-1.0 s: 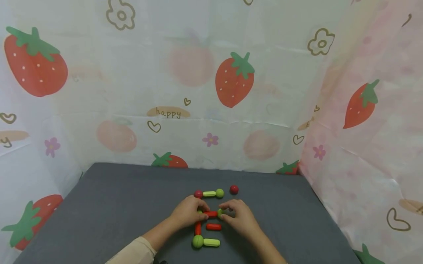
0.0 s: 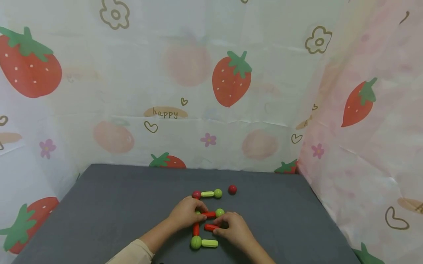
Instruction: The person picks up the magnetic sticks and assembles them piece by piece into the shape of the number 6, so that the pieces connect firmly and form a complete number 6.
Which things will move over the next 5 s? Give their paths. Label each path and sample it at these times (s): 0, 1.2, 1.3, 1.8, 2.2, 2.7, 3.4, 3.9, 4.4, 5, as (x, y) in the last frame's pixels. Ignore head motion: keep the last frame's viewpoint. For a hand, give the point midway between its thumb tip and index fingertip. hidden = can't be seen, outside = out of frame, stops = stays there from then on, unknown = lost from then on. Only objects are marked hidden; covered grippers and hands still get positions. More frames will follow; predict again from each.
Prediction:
red magnetic stick: (212, 228) (224, 220) (225, 219) (228, 222) (227, 222) (225, 225) (222, 225) stops
right hand: (210, 222) (221, 215) (222, 215) (226, 219) (225, 218) (223, 220) (220, 221) stops

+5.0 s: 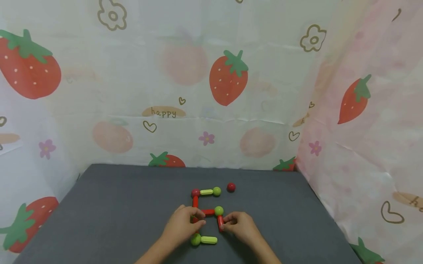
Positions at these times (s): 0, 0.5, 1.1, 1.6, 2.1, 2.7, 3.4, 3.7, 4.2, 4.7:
left hand: (203, 215) (206, 232) stops
right hand: (218, 219) (218, 219) (218, 219) (218, 219) (224, 204) (231, 180) (228, 182) (228, 182) (227, 180) (225, 186)

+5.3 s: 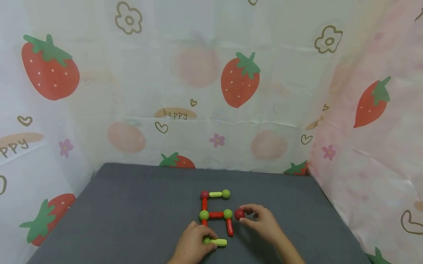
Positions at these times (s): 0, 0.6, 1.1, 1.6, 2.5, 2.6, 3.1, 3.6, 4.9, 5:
dark red magnetic ball: (239, 214) (237, 227) (235, 239) (233, 242) stops
right hand: (235, 208) (232, 219) (230, 231) (228, 233) (229, 228) (229, 226) (226, 220) (225, 224) stops

